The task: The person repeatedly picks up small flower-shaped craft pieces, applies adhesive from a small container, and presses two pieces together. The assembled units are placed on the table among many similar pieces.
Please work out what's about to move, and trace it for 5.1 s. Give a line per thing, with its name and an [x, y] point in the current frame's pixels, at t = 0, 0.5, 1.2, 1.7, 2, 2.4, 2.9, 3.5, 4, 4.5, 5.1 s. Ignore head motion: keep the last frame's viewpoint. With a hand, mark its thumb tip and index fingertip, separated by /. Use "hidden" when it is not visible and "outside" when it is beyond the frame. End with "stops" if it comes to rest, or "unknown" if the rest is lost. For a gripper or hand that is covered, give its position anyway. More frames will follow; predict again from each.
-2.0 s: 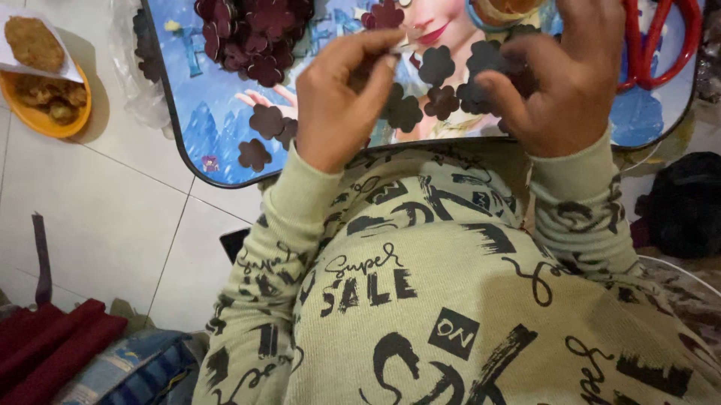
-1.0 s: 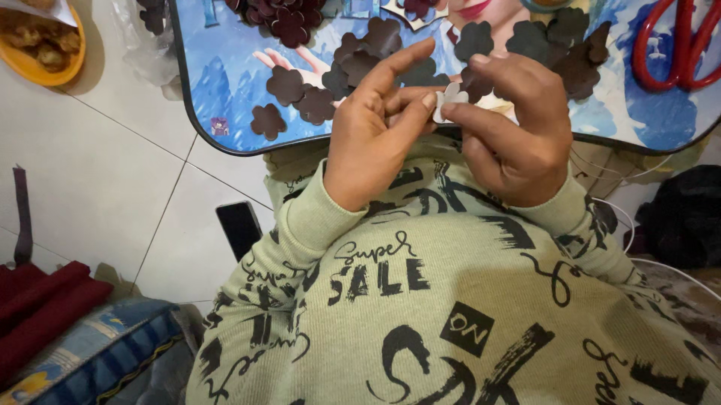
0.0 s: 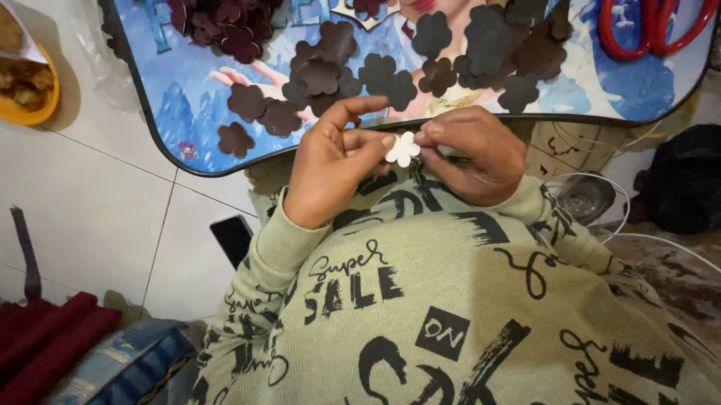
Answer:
small maroon flower cutout with white back: [402, 149] [433, 139] [497, 87] [484, 91] [483, 88] [498, 81] [425, 130] [414, 140] [410, 144] stops
dark brown flower cutout: [399, 89] [399, 89] [395, 111] [396, 111] [394, 120] [396, 120] [402, 125] [408, 141] stops
left hand: [387, 139]/[382, 104] [386, 128]/[386, 113] [391, 143]/[388, 118] [389, 139]/[399, 116] [377, 116]/[386, 93] [375, 123]/[380, 82] [381, 125]/[387, 86] [392, 135]/[401, 99] [393, 135]/[401, 98] [390, 130]/[395, 92] [391, 130]/[393, 91]
right hand: [423, 146]/[431, 126] [455, 143]/[466, 123] [517, 95]/[550, 65] [507, 98]/[539, 68] [506, 95]/[539, 59] [521, 91]/[554, 50] [449, 120]/[466, 63] [431, 128]/[437, 65] [429, 131]/[430, 67] [426, 132]/[429, 66] [422, 133]/[426, 65]

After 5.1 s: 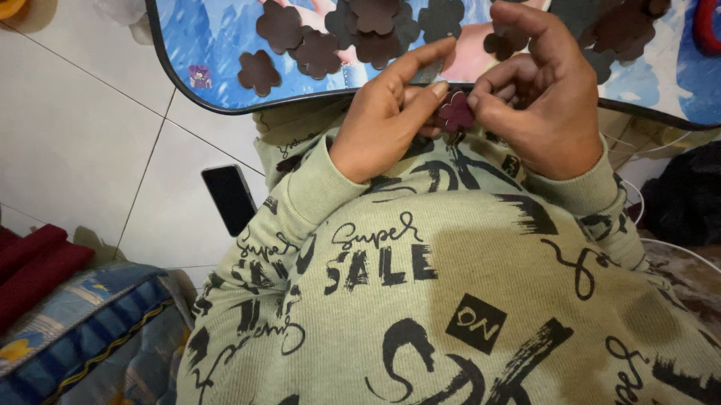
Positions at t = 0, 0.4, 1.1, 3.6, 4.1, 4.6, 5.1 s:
small maroon flower cutout with white back: hidden hidden hidden hidden hidden outside [486, 21]
left hand: [441, 89]/[449, 42] [447, 103]/[440, 34] [448, 101]/[439, 29] outside outside outside [462, 35]/outside
right hand: [477, 99]/[503, 13] [477, 94]/[509, 13] [477, 104]/[504, 28] outside outside outside [559, 43]/[570, 16]

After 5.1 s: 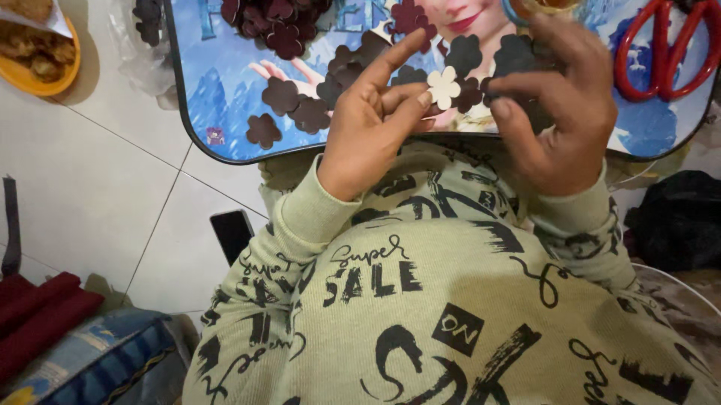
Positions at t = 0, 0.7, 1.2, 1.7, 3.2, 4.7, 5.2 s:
small maroon flower cutout with white back: [443, 88] [450, 106] [449, 118] [451, 130] [477, 114] [436, 147] [435, 150]
dark brown flower cutout: [410, 80] [410, 80] [410, 80] [410, 80] hidden [431, 146] [431, 149]
left hand: [425, 98]/[419, 33] [431, 111]/[423, 47] [428, 124]/[427, 72] [392, 118]/[389, 102] [424, 141]/[430, 122] [408, 140]/[415, 91] [416, 140]/[414, 88]
right hand: [498, 101]/[501, 83] [476, 119]/[457, 105] [497, 111]/[493, 94] [471, 136]/[491, 99] [497, 116]/[528, 82] [455, 139]/[472, 84] [451, 142]/[468, 87]

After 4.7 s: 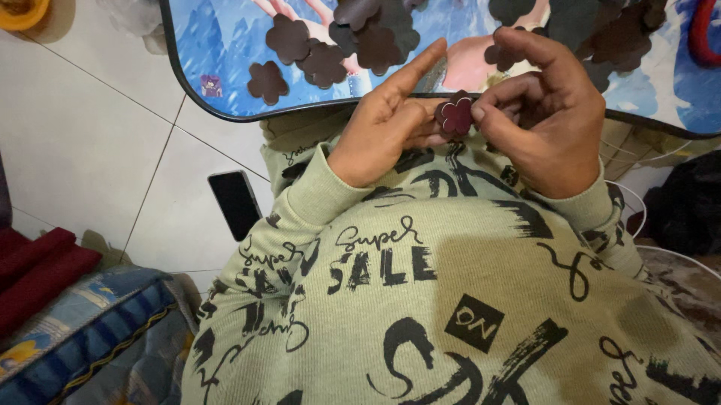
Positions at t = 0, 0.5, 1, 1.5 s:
left hand: [424, 106]/[436, 45] [434, 106]/[435, 40] [443, 113]/[428, 37] [446, 115]/[433, 37]
right hand: [480, 107]/[509, 38] [475, 111]/[504, 42] [488, 96]/[514, 37] [474, 110]/[499, 48]

